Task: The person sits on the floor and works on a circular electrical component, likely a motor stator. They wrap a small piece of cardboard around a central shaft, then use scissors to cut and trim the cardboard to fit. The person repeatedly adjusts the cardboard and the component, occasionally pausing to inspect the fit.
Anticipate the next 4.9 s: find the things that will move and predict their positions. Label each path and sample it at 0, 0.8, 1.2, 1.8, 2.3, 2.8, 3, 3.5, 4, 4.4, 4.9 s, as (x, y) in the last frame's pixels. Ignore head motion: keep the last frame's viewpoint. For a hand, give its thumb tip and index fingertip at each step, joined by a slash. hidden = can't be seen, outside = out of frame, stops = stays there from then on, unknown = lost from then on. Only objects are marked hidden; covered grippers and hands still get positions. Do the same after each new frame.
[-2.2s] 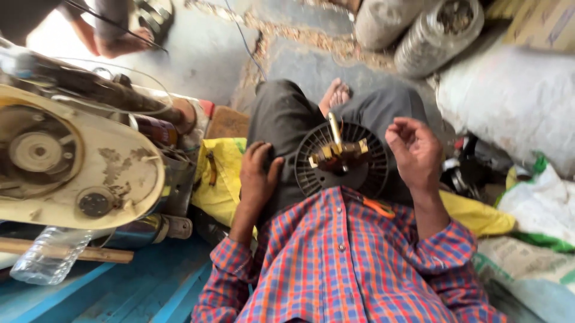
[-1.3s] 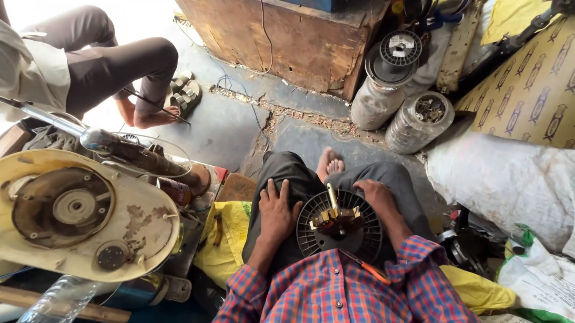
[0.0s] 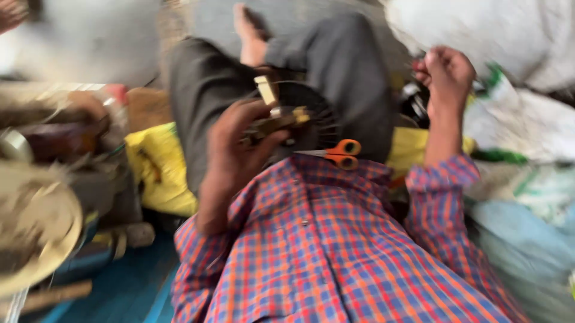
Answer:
motor stator with metal shaft: (274, 121) (279, 74) (260, 85) (264, 84) (286, 94) (281, 122) (279, 129) (281, 145) (292, 141) stops
orange-handled scissors: (334, 154) (334, 154) (334, 154) (334, 154) (334, 154) (334, 154) (334, 154) (339, 155) (346, 170) (314, 199) (321, 193)
long yellow-brown cardboard strip: hidden (366, 83) (356, 81) (371, 56) outside (396, 155) (397, 174) stops
small yellow-brown cardboard piece: hidden hidden hidden hidden hidden hidden hidden (258, 176) (258, 192) (268, 181) (275, 193)
left hand: (285, 135)/(271, 112) (269, 84)/(260, 53) (250, 98)/(243, 75) (257, 93)/(249, 68) (284, 107)/(289, 84) (283, 145)/(284, 128) (283, 160)/(285, 145) (245, 180)/(247, 175) (243, 180)/(228, 165) (278, 185)/(265, 168) (272, 199)/(272, 187)
right hand: (428, 59)/(430, 55) (368, 79)/(374, 73) (356, 84)/(361, 78) (359, 59)/(361, 60) (448, 24)/(458, 15) (394, 176)/(406, 179) (388, 184)/(394, 184) (352, 170)/(350, 157) (358, 182)/(341, 162) (315, 232)/(290, 195) (326, 228)/(297, 204)

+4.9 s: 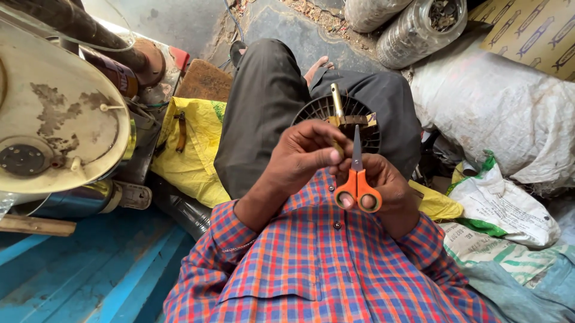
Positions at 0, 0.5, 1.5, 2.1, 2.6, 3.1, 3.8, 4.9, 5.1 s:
orange-handled scissors: (357, 178) (357, 168) (336, 167) (335, 164) (337, 166) (342, 170) (347, 168) (354, 174) (354, 174)
small yellow-brown cardboard piece: (338, 148) (324, 116) (330, 107) (331, 107) (331, 123) (340, 138) (346, 153) (357, 149) (354, 136)
left hand: (333, 152)/(336, 141) (314, 127)/(326, 119) (332, 125)/(332, 105) (333, 127)/(333, 106) (328, 128)/(331, 109) (337, 137)/(341, 122) (342, 154)/(346, 136) (346, 150)/(353, 134) (345, 138)/(343, 124)
right hand: (365, 201)/(343, 171) (358, 189)/(350, 153) (335, 187)/(326, 146) (333, 184)/(327, 149) (334, 186)/(329, 150) (336, 186)/(332, 148) (343, 175)/(344, 140) (373, 145)/(374, 130) (367, 144)/(372, 129)

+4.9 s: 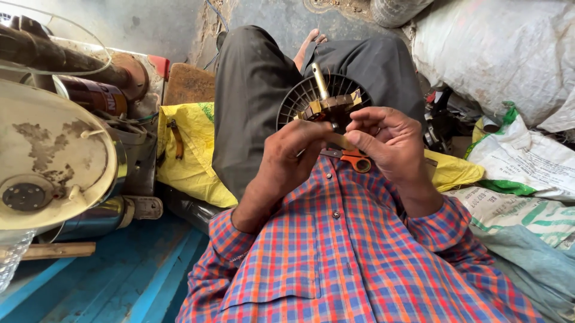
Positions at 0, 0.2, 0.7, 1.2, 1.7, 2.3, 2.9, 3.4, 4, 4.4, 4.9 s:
motor stator with metal shaft: (330, 106) (330, 106) (330, 106) (329, 109) (328, 108) (331, 107) (334, 100) (332, 101) (334, 103) (333, 104) (319, 101)
small yellow-brown cardboard piece: (337, 140) (331, 127) (333, 121) (334, 117) (330, 113) (328, 107) (326, 96) hidden hidden hidden (318, 101)
left hand: (325, 143)/(328, 126) (322, 131)/(316, 117) (336, 126)/(328, 110) (332, 121)/(325, 102) (329, 116)/(324, 96) (329, 117)/(313, 101) (316, 98)/(328, 79) (327, 110)/(334, 106) (331, 94)/(322, 102) (332, 113)/(318, 118) (320, 110)/(316, 94)
right hand: (353, 133)/(353, 116) (347, 133)/(351, 115) (339, 120)/(341, 104) (336, 123)/(339, 104) (332, 120)/(334, 93) (331, 110)/(332, 81) (330, 118)/(331, 76) (332, 118)/(332, 74) (332, 118)/(332, 71) (332, 114)/(333, 78) (326, 118)/(323, 97)

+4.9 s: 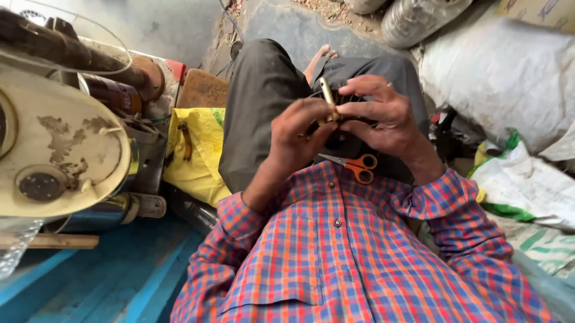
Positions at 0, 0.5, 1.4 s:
right hand: (340, 132)/(338, 112) (341, 125)/(342, 104) (364, 123)/(370, 106)

